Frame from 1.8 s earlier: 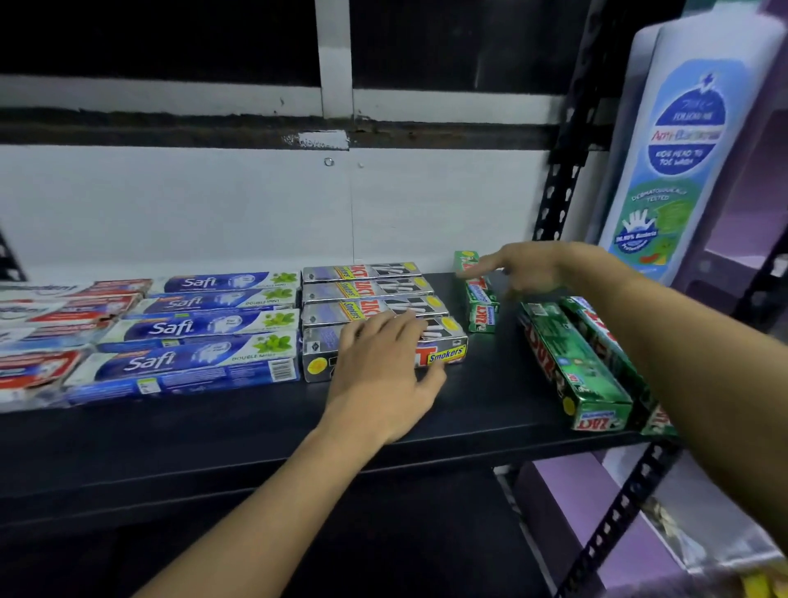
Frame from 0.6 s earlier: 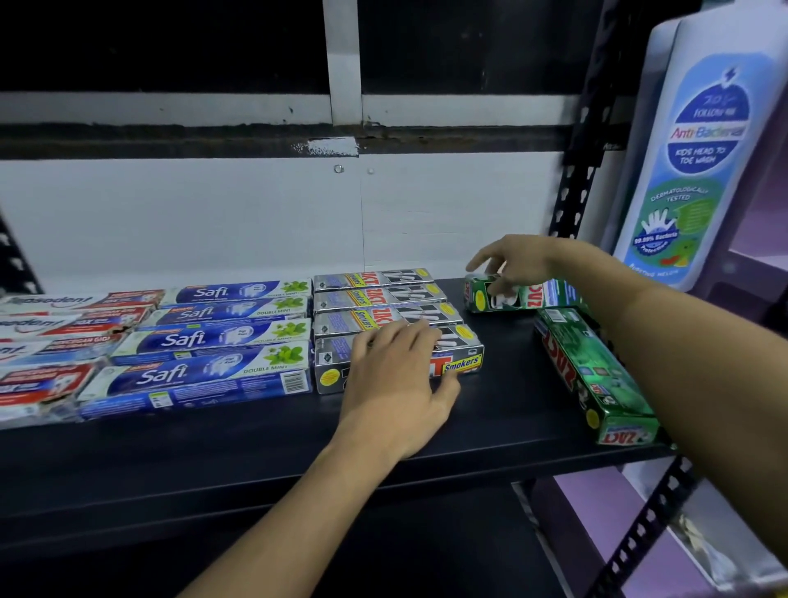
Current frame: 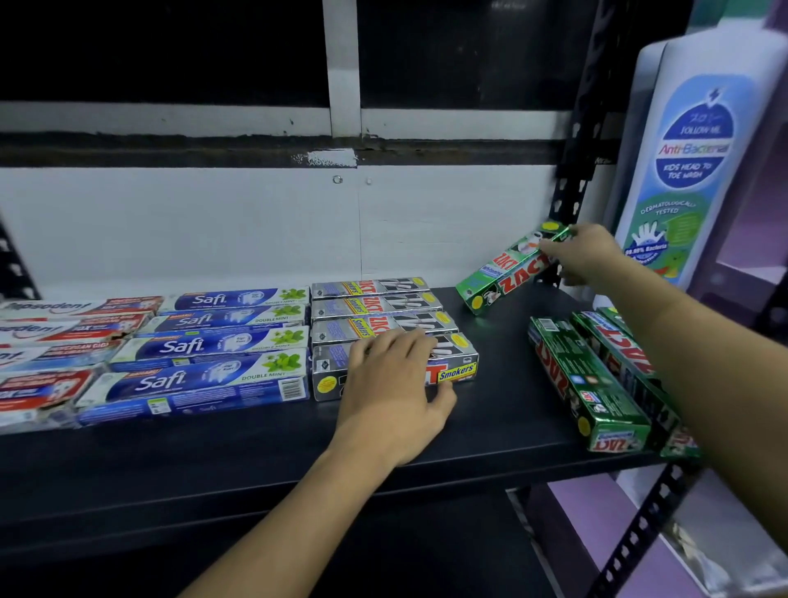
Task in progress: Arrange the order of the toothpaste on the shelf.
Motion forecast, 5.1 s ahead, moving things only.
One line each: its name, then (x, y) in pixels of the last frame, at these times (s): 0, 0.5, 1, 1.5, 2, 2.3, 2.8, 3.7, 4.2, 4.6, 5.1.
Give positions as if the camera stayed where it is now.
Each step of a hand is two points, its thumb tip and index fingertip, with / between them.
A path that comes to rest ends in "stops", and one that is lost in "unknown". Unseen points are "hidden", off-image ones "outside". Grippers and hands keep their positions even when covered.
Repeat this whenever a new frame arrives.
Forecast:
green Zact toothpaste box: (513, 266) (500, 297) (479, 291) (472, 290) (470, 289) (470, 289) (480, 285) stops
green Zact toothpaste box: (586, 383) (586, 383) (586, 383) (586, 383) (586, 383) (586, 383) (586, 383) (570, 423) (579, 431) (587, 425) (562, 405)
right hand: (542, 243)/(561, 247) (502, 300)/(508, 282) (494, 289)/(487, 272) (488, 286)/(480, 269) (491, 284)/(482, 269) (495, 284)/(482, 272) (524, 294)/(506, 260) (569, 488)/(567, 411) (598, 484)/(621, 450) (632, 462)/(622, 458) (579, 444)/(577, 417)

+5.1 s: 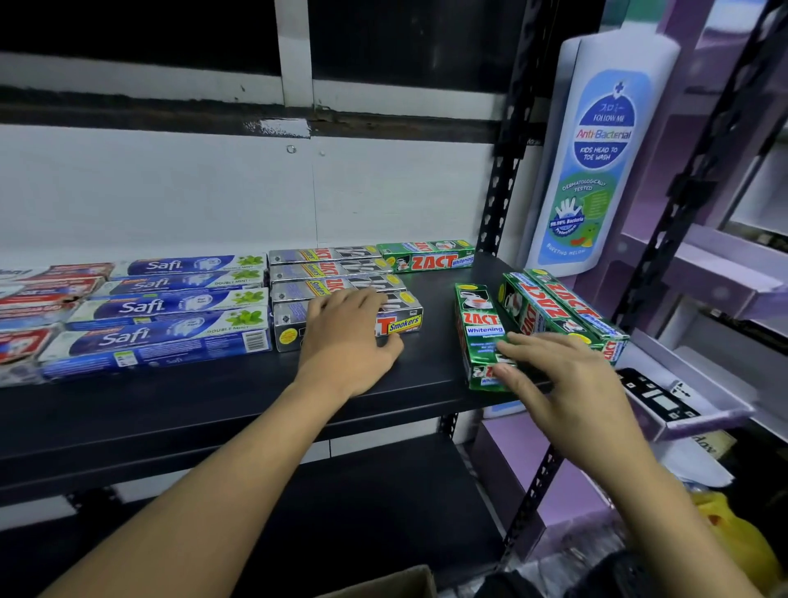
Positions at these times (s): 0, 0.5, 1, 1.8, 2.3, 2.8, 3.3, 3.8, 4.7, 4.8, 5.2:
green Zact toothpaste box: (481, 334) (464, 292) (453, 277) (440, 263) stops
green Zact toothpaste box: (547, 319) (547, 319) (547, 319) (547, 319) (547, 319) (547, 319) (547, 319) (547, 319) (544, 323) (543, 326) (531, 331)
right hand: (497, 368)/(498, 350) (450, 302)/(468, 303) (451, 289)/(443, 263) (424, 271)/(425, 265) (422, 270)/(422, 266) (418, 271)/(417, 255) (417, 271)/(418, 258) (419, 273)/(420, 248) (566, 355)/(583, 342) (559, 355)/(570, 346) (555, 351)/(566, 343)

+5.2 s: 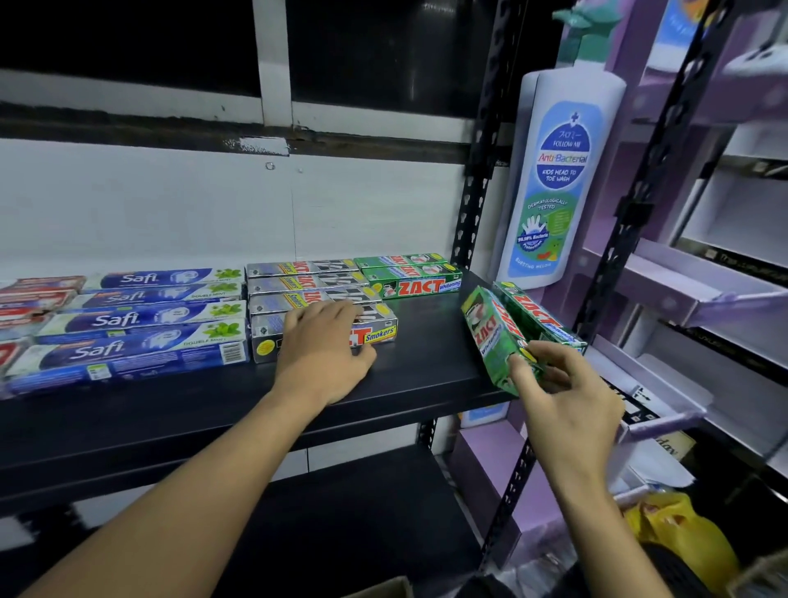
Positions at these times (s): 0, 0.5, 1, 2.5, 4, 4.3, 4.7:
green Zact toothpaste box: (497, 339) (481, 340) (457, 332) (426, 291) stops
right hand: (518, 358)/(527, 350) (497, 382)/(491, 353) (464, 354)/(446, 326) (415, 300)/(421, 281) (415, 299)/(417, 283) (427, 305)/(425, 279) (533, 327)/(533, 299)

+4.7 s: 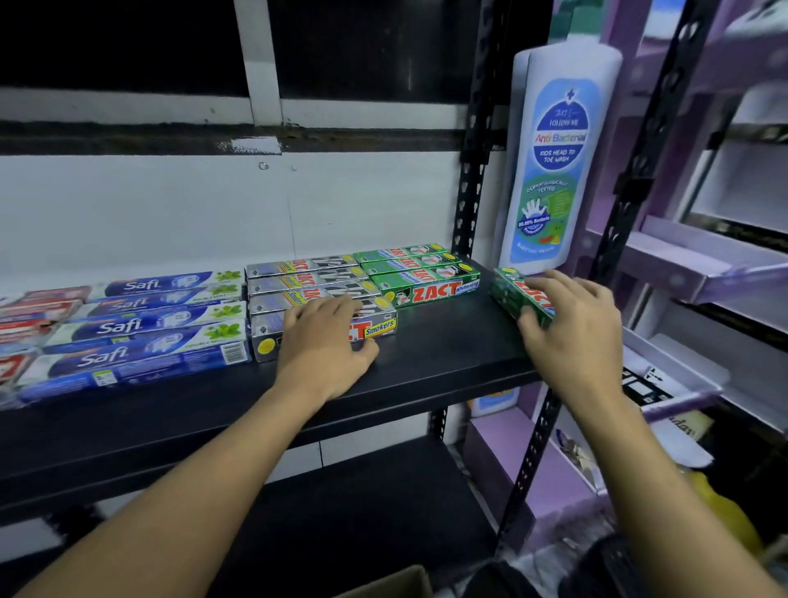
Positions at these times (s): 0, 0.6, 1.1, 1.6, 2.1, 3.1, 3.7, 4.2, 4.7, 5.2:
green Zact toothpaste box: (532, 305) (524, 329) (514, 325) (492, 329) (468, 332) (497, 337) (458, 308) (445, 300) (442, 302) (439, 303)
right hand: (533, 312)/(532, 283) (535, 368)/(528, 334) (493, 358)/(527, 328) (482, 372)/(482, 331) (460, 360)/(455, 329) (538, 347)/(504, 319) (470, 324)/(451, 302) (452, 311)/(436, 293) (459, 301)/(455, 270) (462, 306)/(472, 279)

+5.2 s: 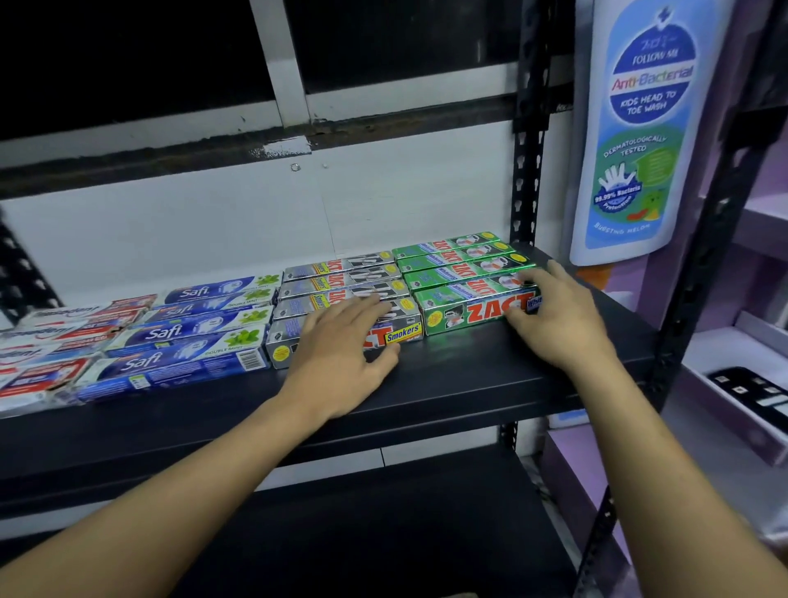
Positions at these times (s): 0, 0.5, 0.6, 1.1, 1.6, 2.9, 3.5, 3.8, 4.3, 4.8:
left hand: (398, 341)/(391, 299) (378, 330)/(382, 298) (378, 332)/(381, 299) (441, 310)/(431, 284) (430, 316)/(433, 307) (468, 318)/(429, 292) (429, 304)/(385, 277) (442, 280)/(405, 262) (460, 291)/(424, 264) (459, 293)/(427, 259)
right hand: (505, 306)/(521, 273) (520, 304)/(523, 279) (525, 305)/(524, 278) (530, 300)/(535, 266) (556, 296)/(542, 274) (537, 259)/(534, 252) (534, 260)/(541, 250) (533, 263)/(542, 249) (527, 270)/(536, 252) (535, 232)/(524, 242)

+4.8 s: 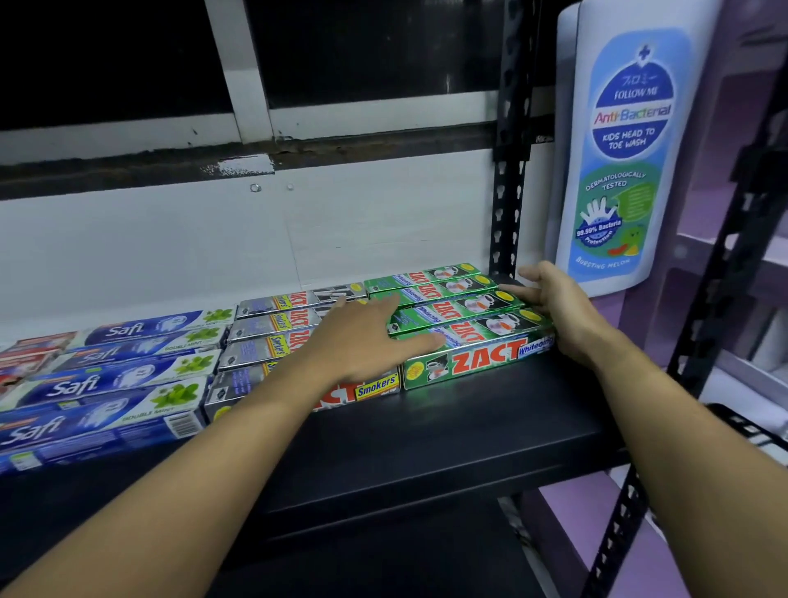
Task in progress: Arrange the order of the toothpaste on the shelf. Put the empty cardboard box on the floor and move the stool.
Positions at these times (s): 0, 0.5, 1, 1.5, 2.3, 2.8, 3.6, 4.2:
left hand: (442, 339)/(404, 295) (443, 337)/(397, 291) (438, 341)/(401, 294) (343, 459)/(315, 379) outside outside outside outside
right hand: (523, 269)/(509, 278) (520, 273)/(507, 283) (504, 282)/(502, 277) (433, 394)/(450, 352) outside outside outside outside

